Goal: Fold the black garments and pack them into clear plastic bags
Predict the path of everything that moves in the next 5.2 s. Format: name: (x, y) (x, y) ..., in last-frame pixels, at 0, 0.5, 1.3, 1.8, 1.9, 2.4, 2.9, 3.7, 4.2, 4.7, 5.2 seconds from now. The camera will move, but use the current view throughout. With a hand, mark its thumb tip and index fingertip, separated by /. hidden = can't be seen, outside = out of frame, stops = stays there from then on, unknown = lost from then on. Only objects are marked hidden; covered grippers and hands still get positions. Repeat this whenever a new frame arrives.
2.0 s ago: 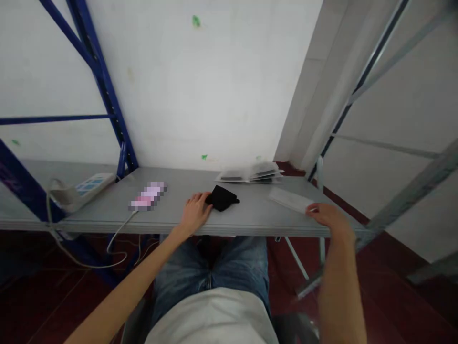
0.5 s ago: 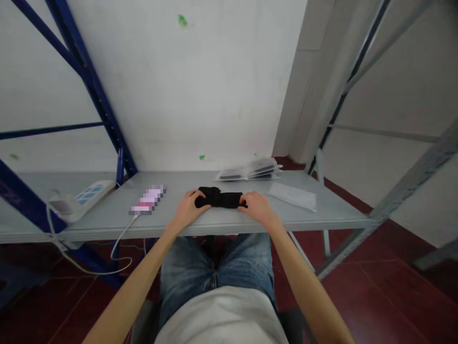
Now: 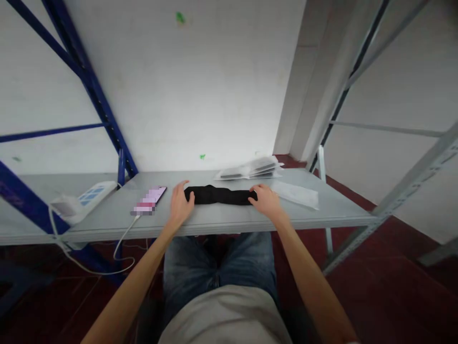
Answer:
black garment: (220, 196) (222, 192) (215, 202) (219, 202) (220, 202) (218, 198) (214, 206) (208, 208) stops
clear plastic bag: (232, 172) (232, 172) (232, 172) (232, 172) (232, 172) (232, 172) (232, 172) (231, 170) (218, 185) (221, 186) (224, 185)
left hand: (190, 193)/(188, 182) (192, 196)/(198, 192) (192, 194)/(192, 195) (208, 203)/(209, 199) (208, 204)/(208, 203) (210, 179)/(211, 177) (212, 200)/(212, 192) (221, 192)/(217, 184) (217, 189)/(214, 185) (228, 198)/(230, 197) (213, 191)/(215, 191)
right hand: (250, 199)/(250, 193) (253, 193)/(249, 187) (253, 208)/(249, 211) (255, 197)/(249, 192) (253, 197)/(249, 195) (242, 179)/(239, 176) (227, 201)/(232, 189) (239, 171)/(234, 170) (229, 188)/(222, 184) (231, 194)/(226, 194) (233, 188)/(232, 191)

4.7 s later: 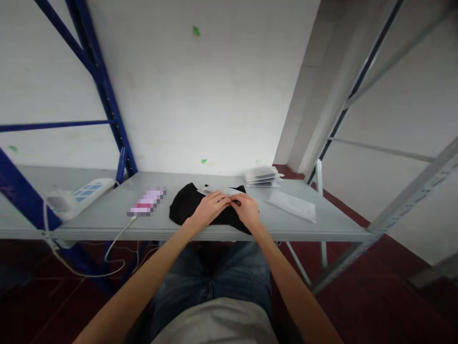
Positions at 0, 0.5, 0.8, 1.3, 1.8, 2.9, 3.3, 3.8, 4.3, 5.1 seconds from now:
clear plastic bag: (224, 192) (227, 192) (227, 192) (225, 197) (223, 195) (200, 176) (226, 195) (224, 196) (226, 193) (271, 182)
left hand: (229, 204)/(231, 204) (214, 196)/(216, 197) (203, 189)/(204, 189) (206, 202)/(211, 201) (206, 204)/(208, 203) (182, 183)/(175, 183) (211, 203)/(212, 203) (216, 206)/(217, 207) (203, 198)/(205, 198) (210, 205)/(211, 199)
right hand: (232, 201)/(227, 201) (235, 195)/(234, 198) (247, 191)/(248, 193) (235, 199)/(232, 197) (234, 202)/(225, 195) (244, 201)/(236, 193) (248, 215)/(233, 203) (222, 207)/(220, 204) (249, 194)/(248, 196) (271, 189)/(270, 182)

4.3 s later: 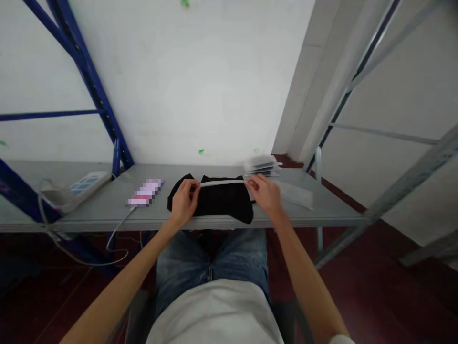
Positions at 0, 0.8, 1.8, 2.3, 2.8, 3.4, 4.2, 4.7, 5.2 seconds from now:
clear plastic bag: (223, 183) (268, 170) (310, 196) stops
left hand: (199, 187)/(201, 188) (207, 195)/(208, 188) (206, 201)/(205, 197) (210, 207)/(206, 197) (209, 192)/(209, 186) (205, 176)/(203, 177) (200, 172)/(199, 172) (206, 189)/(205, 186) (212, 206)/(204, 191)
right hand: (246, 182)/(245, 185) (268, 177)/(267, 171) (241, 183)/(245, 185) (242, 177)/(245, 178) unknown

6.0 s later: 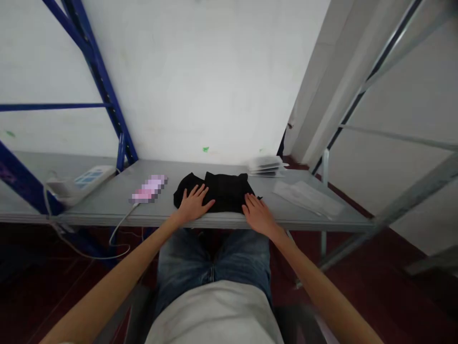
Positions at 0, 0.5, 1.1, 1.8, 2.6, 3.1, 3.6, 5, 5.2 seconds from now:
left hand: (214, 201)/(210, 188) (213, 202)/(210, 188) (235, 192)/(238, 183) (206, 191)/(204, 187) (184, 182)/(185, 172) (197, 179)/(195, 173) (191, 191)/(193, 191) (191, 195)/(197, 188) (190, 192)/(193, 190)
right hand: (244, 206)/(243, 196) (245, 209)/(244, 198) (239, 187)/(234, 190) (234, 189)/(238, 185) (249, 181)/(251, 178) (250, 182)/(250, 178) (261, 205)/(253, 200) (250, 209)/(246, 210) (249, 207)/(246, 208)

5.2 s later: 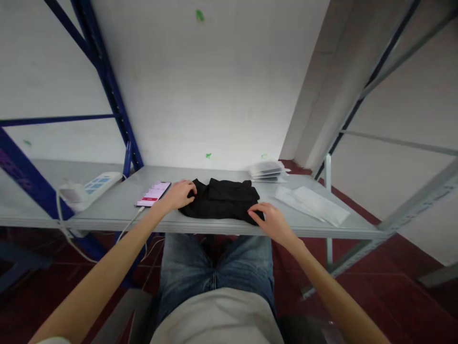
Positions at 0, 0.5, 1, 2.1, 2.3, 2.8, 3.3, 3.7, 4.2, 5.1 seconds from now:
clear plastic bag: (267, 166) (267, 166) (267, 166) (267, 166) (267, 166) (267, 166) (267, 166) (267, 166) (264, 167) (219, 193)
left hand: (194, 198)/(197, 196) (193, 179)/(193, 173) (210, 186)/(212, 187) (222, 195)/(219, 187) (222, 196)/(218, 186) (222, 194)/(217, 184) (221, 194)/(217, 183) (222, 191)/(218, 182) (237, 210)/(236, 195) (207, 200)/(214, 193)
right hand: (251, 212)/(248, 213) (256, 201)/(252, 193) (256, 191)/(252, 190) (226, 192)/(230, 184) (224, 194)/(233, 184) (226, 189)/(233, 179) (228, 205)/(235, 191) (261, 178)/(262, 162) (273, 170)/(266, 164) (242, 197)/(235, 195)

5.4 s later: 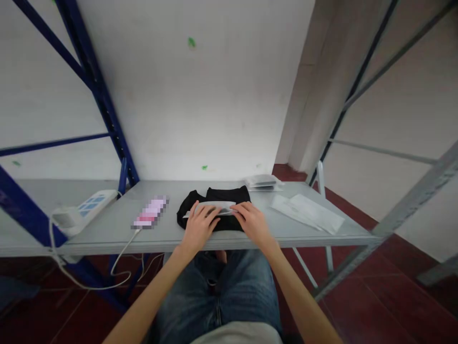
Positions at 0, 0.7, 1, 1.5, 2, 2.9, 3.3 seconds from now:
black garment: hidden hidden hidden (223, 209) (224, 213) (233, 204) (230, 211)
clear plastic bag: (217, 207) (214, 210) (224, 204) (223, 203) (221, 206) (195, 183) (224, 200)
left hand: (216, 217)/(220, 209) (225, 220)/(227, 217) (206, 208)/(208, 207) (207, 207)/(208, 206) (212, 212)/(214, 211) (172, 191)/(167, 191) (203, 204)/(201, 205)
right hand: (234, 213)/(228, 209) (228, 216)/(225, 217) (245, 205)/(241, 206) (239, 208)/(234, 208) (233, 217)/(226, 210) (245, 202)/(245, 193) (255, 205)/(248, 201)

